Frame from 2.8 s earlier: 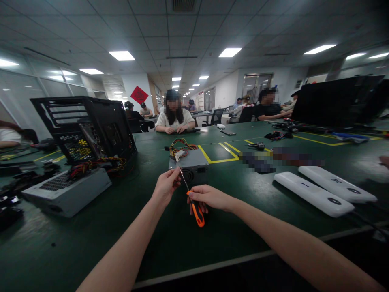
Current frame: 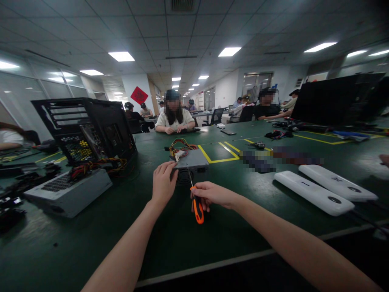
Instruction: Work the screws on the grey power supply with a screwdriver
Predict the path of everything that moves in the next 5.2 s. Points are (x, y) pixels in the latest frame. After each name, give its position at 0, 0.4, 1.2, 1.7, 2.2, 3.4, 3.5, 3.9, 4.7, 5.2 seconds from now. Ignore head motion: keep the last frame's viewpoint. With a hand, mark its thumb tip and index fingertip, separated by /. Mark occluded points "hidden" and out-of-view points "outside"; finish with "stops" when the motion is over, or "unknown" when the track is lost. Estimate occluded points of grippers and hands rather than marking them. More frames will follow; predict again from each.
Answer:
orange-handled screwdriver: (196, 201) (210, 175) (203, 203) (204, 201) (204, 201) (204, 199) (204, 199) (201, 199) (200, 197) (196, 196)
left hand: (177, 172)/(180, 165) (176, 171)/(179, 169) (170, 170)/(172, 169) (186, 178)/(190, 177) (191, 181)/(194, 175) (194, 181)/(196, 177) (197, 182)/(199, 181) (199, 183)/(200, 185) (189, 179)/(192, 177) (190, 179)/(192, 175)
right hand: (190, 189)/(193, 196) (207, 163)/(207, 170) (196, 195)/(201, 201) (199, 193)/(201, 198) (198, 193)/(200, 198) (197, 190)/(200, 197) (196, 190)/(200, 196) (195, 185)/(198, 188) (198, 213)/(194, 203) (197, 216)/(191, 199)

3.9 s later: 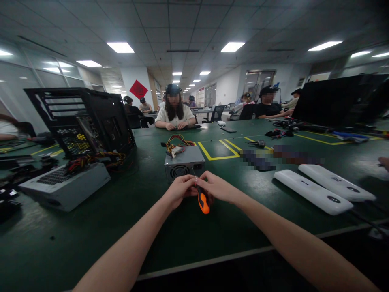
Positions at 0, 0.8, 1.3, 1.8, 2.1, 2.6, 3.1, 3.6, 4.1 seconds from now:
orange-handled screwdriver: (201, 195) (201, 193) (197, 193) (196, 195) (197, 195) (198, 193) (199, 191) (200, 186) (202, 183)
left hand: (200, 179)/(200, 182) (190, 176)/(192, 173) (190, 176)/(193, 172) (190, 177)/(193, 172) (189, 176)/(192, 171) (189, 178)/(192, 172) (181, 174)/(183, 163) stops
right hand: (196, 181)/(199, 185) (199, 210)/(195, 200) (198, 212)/(192, 196) (196, 213)/(190, 199) (196, 213)/(194, 201) (196, 213)/(195, 198) (198, 209)/(196, 195) (200, 202)/(198, 195) (204, 195)/(199, 193)

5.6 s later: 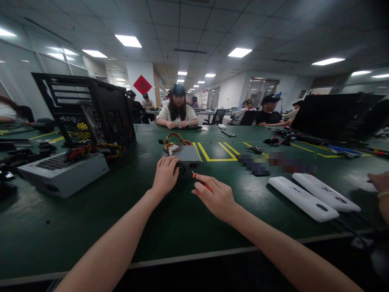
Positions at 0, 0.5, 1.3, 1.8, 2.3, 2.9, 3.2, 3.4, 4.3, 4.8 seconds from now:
orange-handled screwdriver: (198, 179) (194, 184) (193, 188) stops
left hand: (178, 168)/(182, 161) (190, 173)/(195, 172) (181, 169)/(186, 160) stops
right hand: (197, 192)/(195, 187) (195, 195)/(190, 186) (189, 207)/(189, 194) (188, 211)/(187, 195) (190, 208)/(185, 195) (190, 207)/(189, 194) (191, 208)/(186, 192) (188, 209)/(188, 196) (189, 208)/(188, 197) (188, 211)/(191, 198)

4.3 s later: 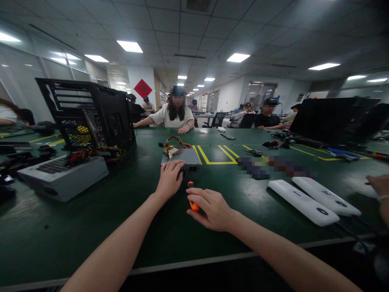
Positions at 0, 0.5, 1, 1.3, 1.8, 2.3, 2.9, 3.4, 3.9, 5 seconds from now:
orange-handled screwdriver: (193, 195) (193, 194) (193, 195) (192, 195) (191, 196) (192, 196) (193, 197) (195, 196) (199, 186) (198, 184)
right hand: (189, 213)/(188, 201) (188, 215)/(191, 202) (187, 215)/(192, 200) (189, 213)/(187, 200) (190, 214)/(186, 201) (188, 216)/(188, 203) (188, 216)/(189, 203) (190, 212)/(192, 199) (195, 201)/(195, 195) (196, 196)/(195, 193)

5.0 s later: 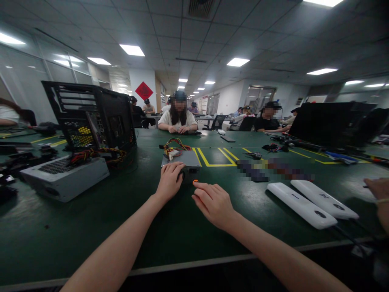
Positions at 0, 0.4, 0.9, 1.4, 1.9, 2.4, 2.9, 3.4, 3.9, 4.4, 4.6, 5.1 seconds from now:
orange-handled screwdriver: (198, 186) (198, 186) (197, 186) (198, 187) (197, 188) (198, 185) (197, 184) (195, 190) (194, 194) stops
right hand: (195, 197)/(195, 194) (198, 194)/(196, 192) (196, 197)/(195, 194) (197, 198)/(193, 193) (197, 198)/(192, 194) (199, 196)/(194, 191) (200, 195)/(194, 190) (195, 203)/(189, 197) (193, 208)/(189, 196) (191, 211)/(186, 200) stops

